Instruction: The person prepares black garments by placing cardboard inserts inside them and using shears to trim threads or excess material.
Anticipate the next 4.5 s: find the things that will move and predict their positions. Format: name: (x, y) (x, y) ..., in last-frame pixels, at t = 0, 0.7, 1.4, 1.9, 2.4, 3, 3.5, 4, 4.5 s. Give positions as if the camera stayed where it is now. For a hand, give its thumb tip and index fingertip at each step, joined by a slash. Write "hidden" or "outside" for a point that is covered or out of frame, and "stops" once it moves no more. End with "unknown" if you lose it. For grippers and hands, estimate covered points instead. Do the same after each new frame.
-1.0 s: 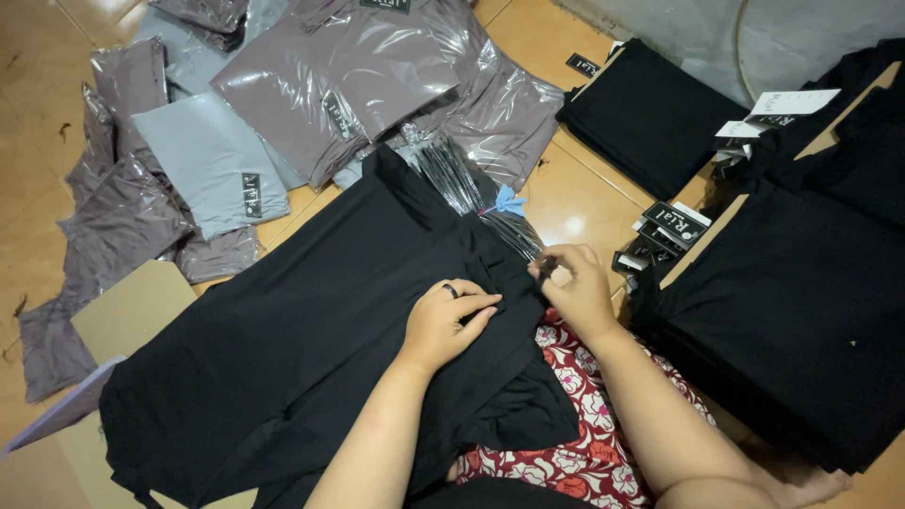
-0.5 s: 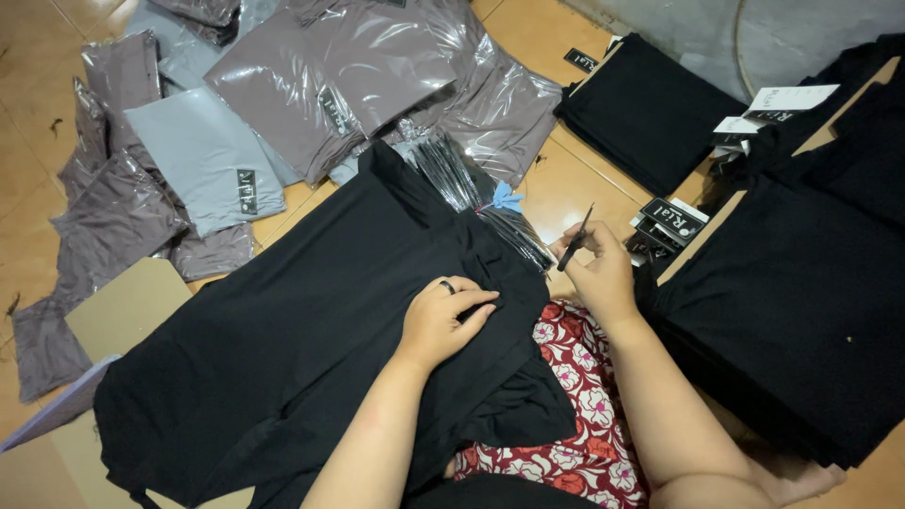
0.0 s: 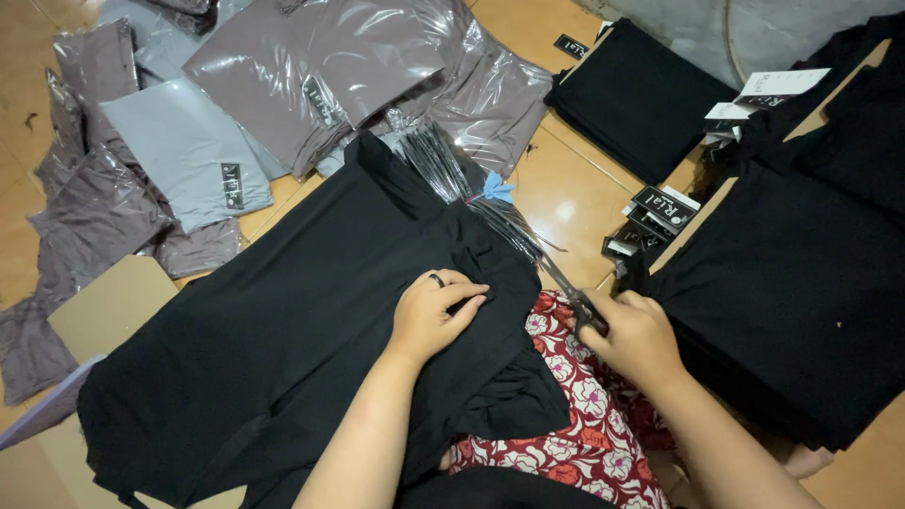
black-handled scissors: (575, 300) (549, 287) (595, 252) (501, 280) (619, 214) (556, 243) (568, 296) (555, 309) (549, 302)
left hand: (480, 297)/(485, 290) (481, 297)/(486, 290) (459, 284)/(456, 254) (460, 284)/(454, 254) (456, 291)/(463, 256) (481, 304)/(478, 281) (482, 298)/(485, 293) stops
right hand: (585, 326)/(584, 293) (566, 311)/(562, 282) (563, 262)/(584, 227) (495, 285)/(493, 268) (575, 218)/(605, 200) (552, 262)/(571, 254) (569, 322)/(573, 287) (565, 341)/(560, 305) (556, 330)/(553, 297)

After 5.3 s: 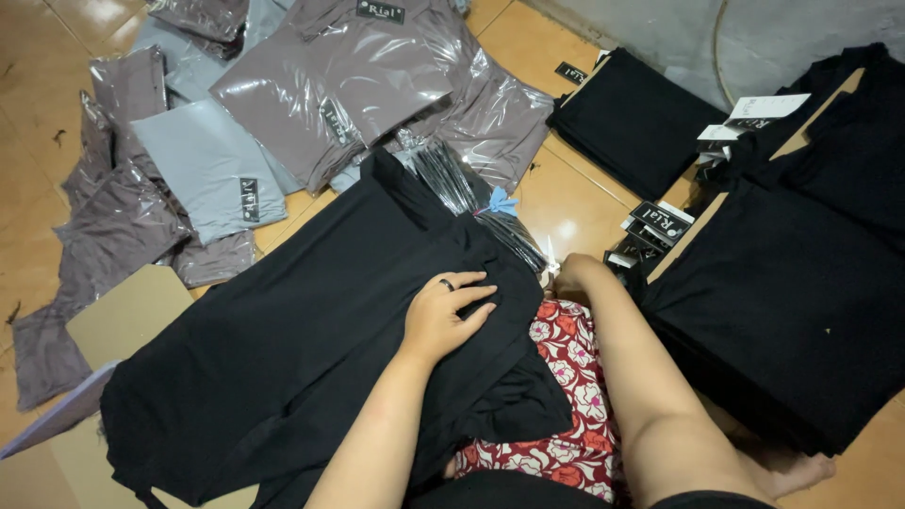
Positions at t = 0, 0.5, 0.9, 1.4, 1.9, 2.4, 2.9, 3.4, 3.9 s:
black garment: (328, 339) (331, 348) (315, 318) (308, 327) (294, 352) (325, 357) (305, 366) (299, 376) (313, 343)
left hand: (490, 305)/(494, 291) (475, 280)/(479, 260) (461, 267)/(439, 237) (433, 263)/(430, 237) (411, 266)/(424, 256) (212, 449)/(226, 420) (198, 468)/(156, 454) (262, 407)/(225, 385) (275, 393)/(234, 373)
right hand: (550, 289)/(565, 276) (461, 221)/(465, 204) (461, 225)/(469, 213) (457, 235)/(460, 225) (430, 241)/(423, 234) (394, 322)/(374, 301) (324, 390)/(285, 361) (346, 378)/(320, 337) (337, 365)/(337, 332)

